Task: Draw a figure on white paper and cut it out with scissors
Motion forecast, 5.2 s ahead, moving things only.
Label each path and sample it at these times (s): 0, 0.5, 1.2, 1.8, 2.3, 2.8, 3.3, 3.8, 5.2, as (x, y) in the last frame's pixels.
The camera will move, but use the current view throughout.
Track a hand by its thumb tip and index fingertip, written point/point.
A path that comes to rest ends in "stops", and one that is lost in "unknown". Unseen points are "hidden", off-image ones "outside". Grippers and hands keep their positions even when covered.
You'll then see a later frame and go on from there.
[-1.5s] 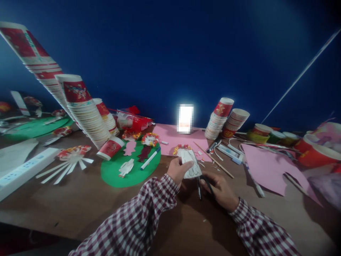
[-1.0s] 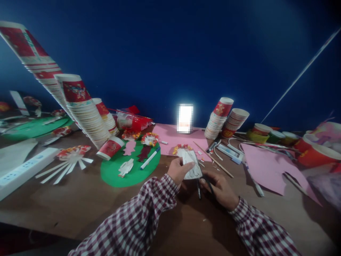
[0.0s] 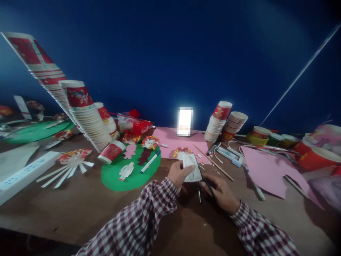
white paper with drawn figure: (191, 167) (191, 168) (190, 167) (191, 167) (190, 167) (191, 168) (191, 168) (190, 168) (208, 156)
black-handled scissors: (205, 183) (204, 182) (203, 183) (204, 183) (203, 183) (204, 183) (205, 183) (204, 183) (218, 174)
left hand: (198, 166)/(195, 164) (197, 165)/(193, 165) (197, 165)/(195, 164) (196, 165)/(194, 164) (196, 165)/(194, 164) (198, 167)/(195, 165) (197, 167)/(195, 166) (197, 166)/(195, 165) (218, 201)/(211, 198)
right hand: (201, 185)/(195, 180) (200, 186)/(195, 179) (200, 186)/(195, 179) (200, 186)/(195, 179) (200, 186)/(194, 179) (200, 185)/(195, 178) (200, 185)/(194, 178) (200, 185)/(194, 177) (211, 170)/(211, 173)

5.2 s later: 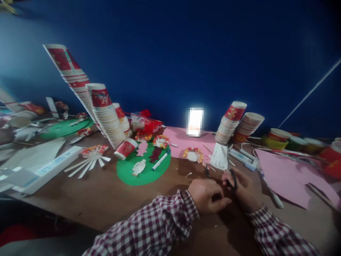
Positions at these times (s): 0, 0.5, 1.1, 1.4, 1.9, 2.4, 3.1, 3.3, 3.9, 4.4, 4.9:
white paper with drawn figure: (220, 157) (217, 159) (211, 162) (208, 164) (204, 167) (203, 167) stops
black-handled scissors: (231, 176) (228, 176) (222, 176) (218, 177) (216, 178) (215, 178) (214, 178) (214, 178) (214, 180) stops
left hand: (230, 203)/(223, 200) (218, 178)/(210, 184) (209, 165)/(201, 159) (208, 163)/(205, 160) (207, 164)/(206, 163) (207, 164)/(205, 163) stops
right hand: (223, 172)/(223, 175) (221, 175)/(219, 168) (216, 178)/(213, 168) (215, 181)/(210, 171) (213, 183)/(207, 174) stops

